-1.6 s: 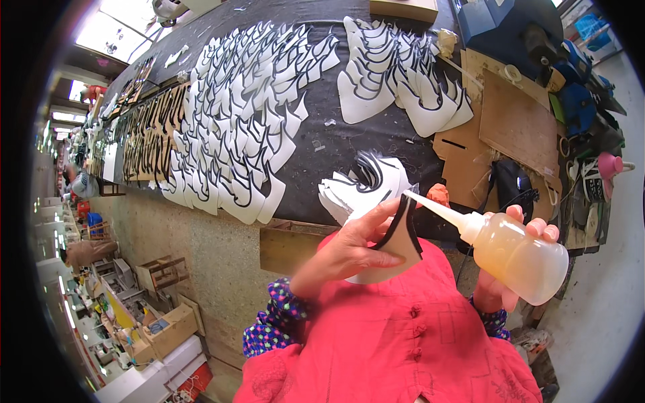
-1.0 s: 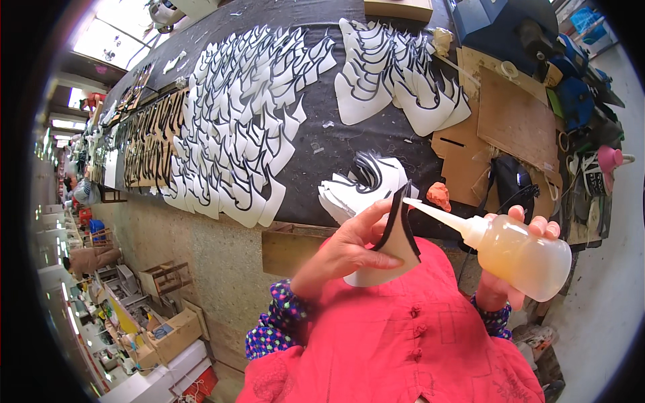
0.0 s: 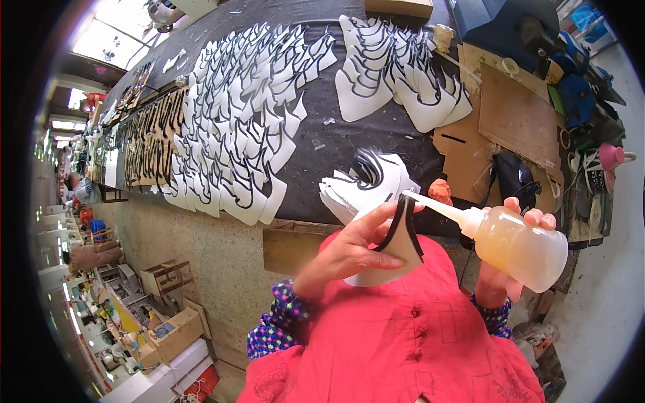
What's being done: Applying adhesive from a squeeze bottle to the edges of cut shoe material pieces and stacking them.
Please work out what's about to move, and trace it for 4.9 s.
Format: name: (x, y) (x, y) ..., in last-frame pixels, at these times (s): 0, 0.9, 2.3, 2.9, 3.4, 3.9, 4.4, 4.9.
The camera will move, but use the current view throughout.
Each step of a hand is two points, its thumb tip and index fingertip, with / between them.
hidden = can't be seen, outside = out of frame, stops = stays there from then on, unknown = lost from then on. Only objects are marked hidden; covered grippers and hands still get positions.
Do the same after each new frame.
translucent squeeze bottle of glue: (515, 246) (511, 198) (507, 194) (505, 192) (505, 196) (522, 221) (519, 225) (514, 233)
white shoe piece with black trim: (395, 250) (338, 107) (356, 113) stops
white shoe piece with black trim: hidden hidden (396, 187) (396, 187) (398, 188) (399, 248) stops
left hand: (403, 268)/(416, 203) (354, 114)/(349, 90) (387, 190)/(371, 179) (394, 200)/(378, 188) (392, 194)/(380, 175) (411, 248)/(410, 206) stops
right hand: (512, 307)/(544, 222) (521, 221)/(532, 182) (519, 215)/(522, 173) (521, 215)/(518, 167) (521, 221)/(518, 170) (532, 287)/(546, 190) (526, 280)/(544, 193) (516, 286)/(540, 202)

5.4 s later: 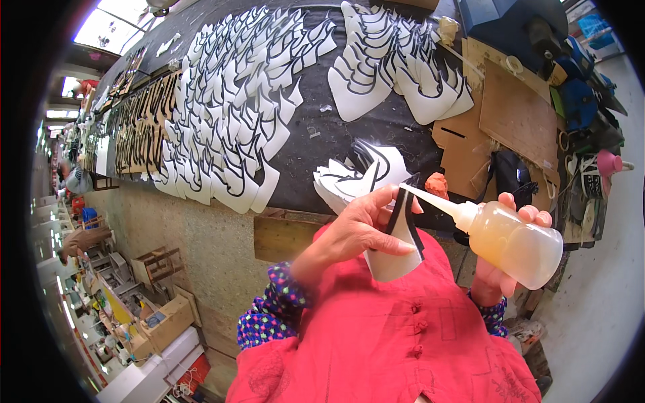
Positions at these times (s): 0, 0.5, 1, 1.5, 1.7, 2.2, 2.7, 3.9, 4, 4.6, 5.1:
translucent squeeze bottle of glue: (511, 242) (522, 235) (506, 243) (504, 247) (502, 246) (505, 247) (502, 246) (539, 229) (538, 225) (536, 215) (533, 212)
white shoe piece with black trim: (394, 252) (392, 251) (389, 251) (383, 253) (382, 255) (381, 256) (386, 258) (413, 94) (413, 95) (422, 93) (423, 92)
left hand: (411, 250)/(415, 208) (407, 251)/(411, 208) (406, 250)/(411, 209) (404, 249)/(410, 209) (403, 250)/(409, 211) (401, 250)/(405, 210) (398, 255)/(402, 212) (433, 93)/(423, 86) (435, 95)/(423, 88) (439, 106)/(431, 96) (438, 101)/(438, 98)
right hand: (506, 304)/(539, 217) (520, 297)/(552, 209) (498, 307)/(534, 216) (497, 310)/(532, 220) (496, 306)/(532, 219) (497, 309)/(535, 222) (498, 304)/(532, 221) (545, 248)/(551, 220) (545, 245)/(550, 216) (543, 231)/(547, 206) (541, 229)/(545, 204)

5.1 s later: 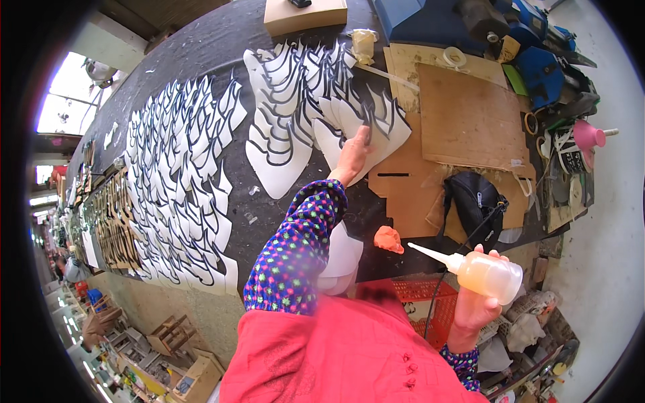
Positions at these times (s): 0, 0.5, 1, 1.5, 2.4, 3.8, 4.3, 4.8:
translucent squeeze bottle of glue: (487, 276) (484, 278) (482, 278) (476, 276) (469, 274) (467, 286) (460, 307) (449, 314)
white shoe piece with black trim: (339, 149) (337, 149) (338, 148) (344, 144) (345, 151) (368, 174) stops
white shoe piece with black trim: hidden hidden hidden hidden hidden (336, 245) (327, 254) (323, 252)
left hand: (368, 139)/(368, 134) (372, 148)/(367, 136) (374, 145)/(368, 133) (381, 137)/(375, 129) (376, 146)/(373, 135) (337, 260)/(316, 243) (320, 277)/(313, 257) (312, 241)/(294, 235)
right hand: (493, 302)/(506, 255) (489, 303)/(503, 255) (488, 303)/(500, 256) (482, 301)/(495, 253) (477, 299)/(487, 250) (479, 317)/(486, 251) (469, 337)/(477, 272) (464, 346)/(469, 279)

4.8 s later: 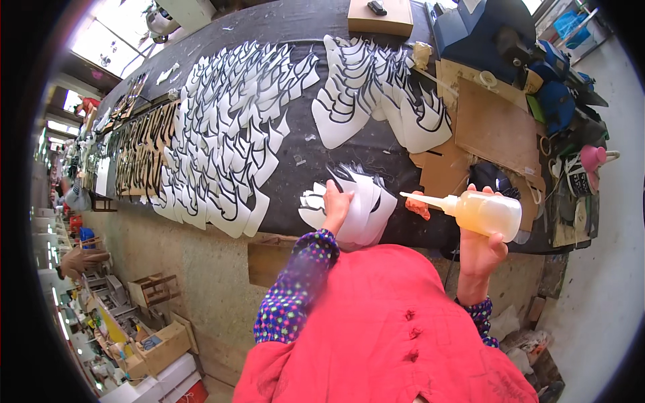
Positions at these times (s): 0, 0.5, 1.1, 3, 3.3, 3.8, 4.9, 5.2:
translucent squeeze bottle of glue: (486, 215) (501, 221) (498, 223) (480, 238) (482, 242) (480, 240) (496, 205) (492, 203)
white shoe piece with black trim: (358, 207) (356, 244) (363, 257) (358, 263) (358, 262) (360, 262) (259, 220) (266, 216)
left hand: (351, 193)/(336, 186) (370, 229)/(372, 195) (375, 248)/(374, 189) (370, 251)/(371, 199) unknown
right hand: (502, 239)/(498, 190) (520, 268)/(521, 185) (512, 285)/(525, 190) (481, 306)/(506, 211) (483, 302)/(509, 212) (479, 302)/(507, 215) (504, 231)/(516, 181) (501, 228)/(510, 178)

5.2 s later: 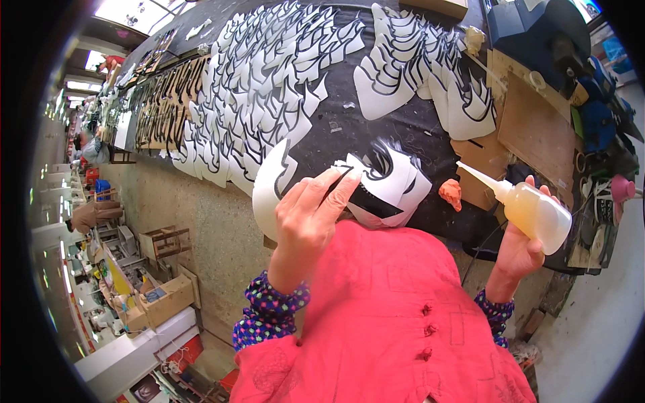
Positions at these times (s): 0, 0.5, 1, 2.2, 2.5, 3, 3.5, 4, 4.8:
translucent squeeze bottle of glue: (535, 216) (519, 210) (417, 228) (418, 221) (479, 220) (549, 244) (551, 232) (543, 224) (514, 204)
white shoe piece with black trim: (297, 189) (295, 180) (277, 161) (269, 154) (374, 140) (476, 118) (476, 119) (470, 121) (465, 133)
left hand: (338, 193)/(353, 172) (327, 190)/(346, 164) (334, 170)/(351, 138) (322, 157)/(341, 131) (377, 134)/(380, 113) (475, 115)/(467, 103) (486, 135)/(481, 119) (483, 143)/(483, 116) (401, 191)/(389, 170)
right hand: (540, 245)/(555, 194) (526, 239)/(539, 182) (411, 243)/(405, 191) (415, 233)/(406, 193) (460, 243)/(485, 193) (552, 266)/(567, 232) (552, 252)/(564, 222) (549, 242)/(557, 210) (524, 229)/(535, 176)

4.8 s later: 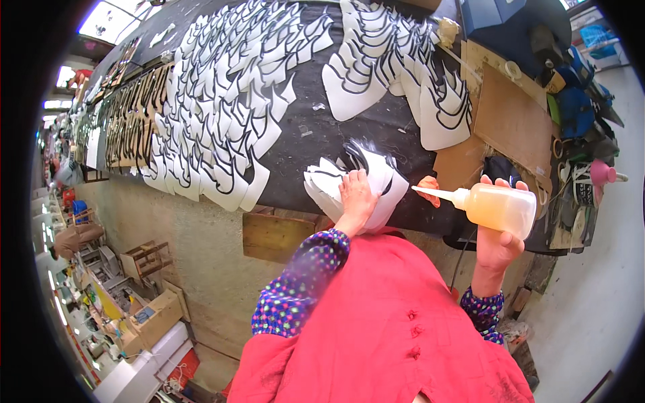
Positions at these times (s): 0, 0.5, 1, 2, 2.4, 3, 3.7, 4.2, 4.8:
translucent squeeze bottle of glue: (498, 209) (493, 219) (515, 235) (509, 265) (503, 270) (498, 276) (490, 274) stops
white shoe piece with black trim: (377, 186) (372, 193) (364, 208) (355, 258) stops
left hand: (378, 192)/(365, 172) (378, 184)/(366, 175) (367, 204)/(366, 185) (371, 243)/(377, 209) stops
right hand: (510, 235)/(519, 178) (503, 250)/(515, 185) (526, 275)/(539, 199) (493, 331)/(549, 245) (486, 340)/(544, 254) (478, 343)/(541, 264) (469, 339)/(530, 264) (472, 343)/(532, 262) (467, 337)/(531, 266)

